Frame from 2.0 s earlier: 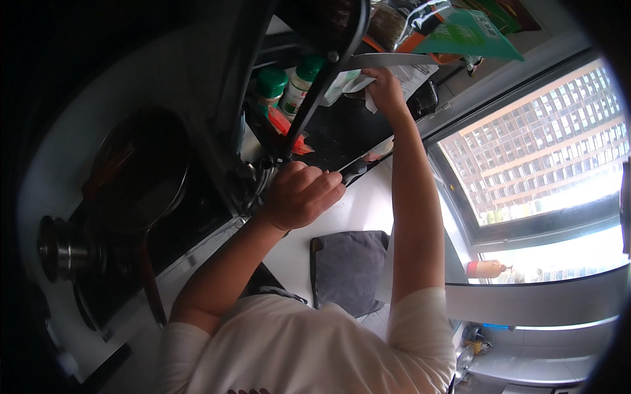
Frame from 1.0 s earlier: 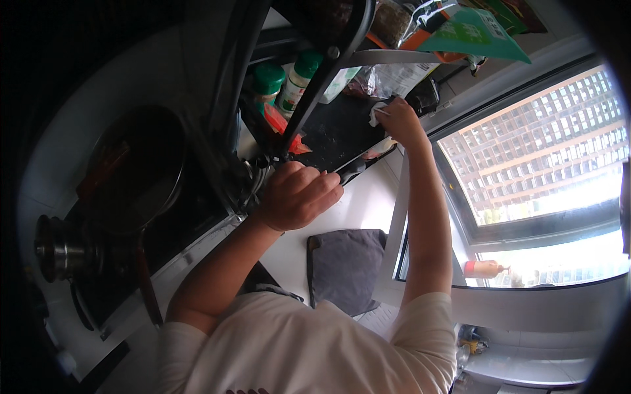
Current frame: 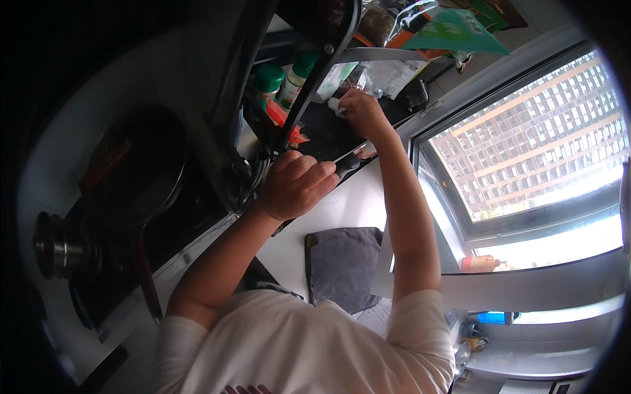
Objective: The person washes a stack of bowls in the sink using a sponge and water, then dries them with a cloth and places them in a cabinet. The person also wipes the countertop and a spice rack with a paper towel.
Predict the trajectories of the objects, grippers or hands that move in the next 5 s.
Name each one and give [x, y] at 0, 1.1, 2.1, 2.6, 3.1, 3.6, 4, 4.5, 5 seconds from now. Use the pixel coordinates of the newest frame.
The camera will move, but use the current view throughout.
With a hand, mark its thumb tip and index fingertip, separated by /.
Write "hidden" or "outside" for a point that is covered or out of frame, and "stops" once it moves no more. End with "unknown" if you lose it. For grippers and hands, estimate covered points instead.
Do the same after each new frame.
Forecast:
white paper towel: [336, 105] [345, 129] [334, 110] [334, 124] [323, 128] [331, 143] [310, 154] [313, 154] [317, 153]
left hand: [331, 178]/[332, 179] [331, 177]/[332, 179] [332, 179]/[331, 180] [328, 182]/[330, 184] [322, 183]/[325, 188] [318, 189]/[322, 192] stops
right hand: [347, 114]/[340, 108] [353, 135]/[345, 129] [335, 112]/[323, 103] [337, 129]/[328, 124] [334, 132]/[324, 126] [344, 148]/[332, 140] [324, 158]/[312, 151] [312, 172]/[303, 170] [321, 155]/[321, 154]

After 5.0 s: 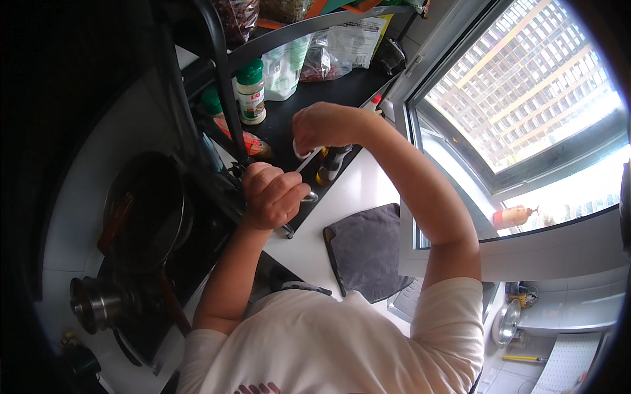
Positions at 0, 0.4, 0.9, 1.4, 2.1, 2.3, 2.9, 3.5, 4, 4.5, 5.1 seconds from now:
white paper towel: [300, 150] [329, 111] [337, 113] [316, 138] [296, 152] [314, 107] [305, 111] [305, 146] [282, 122] [318, 121] hidden
right hand: [304, 151]/[305, 149] [326, 107]/[328, 105] [348, 115]/[338, 106] [325, 129]/[317, 126] [308, 152]/[297, 149] [321, 110]/[313, 105] [309, 115]/[298, 111] [315, 137]/[302, 138] [295, 126]/[292, 127] [329, 122]/[315, 118] [297, 174]/[284, 172]

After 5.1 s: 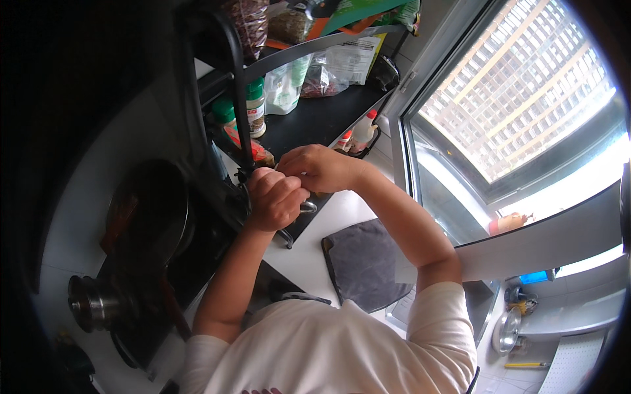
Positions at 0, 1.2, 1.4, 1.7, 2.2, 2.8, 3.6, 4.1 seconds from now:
white paper towel: hidden [288, 164] [288, 164] [288, 164] [288, 164] [288, 164] [288, 164] [296, 145]
oil bottle with black lid: [331, 169] [331, 169] [330, 170] [327, 167] [311, 169] [349, 191] [292, 234] [288, 247]
left hand: [302, 189]/[303, 193] [294, 184]/[304, 192] [288, 183]/[302, 192] [287, 183]/[301, 193] [288, 183]/[300, 192] [288, 183]/[301, 190] [312, 252]/[294, 221] [306, 262]/[289, 234]
right hand: [295, 182]/[284, 180] [347, 163]/[354, 154] [321, 178]/[344, 163] [313, 181]/[332, 170] [300, 186]/[319, 172] [327, 207]/[344, 193] [305, 176]/[310, 153] [301, 142]/[308, 132]

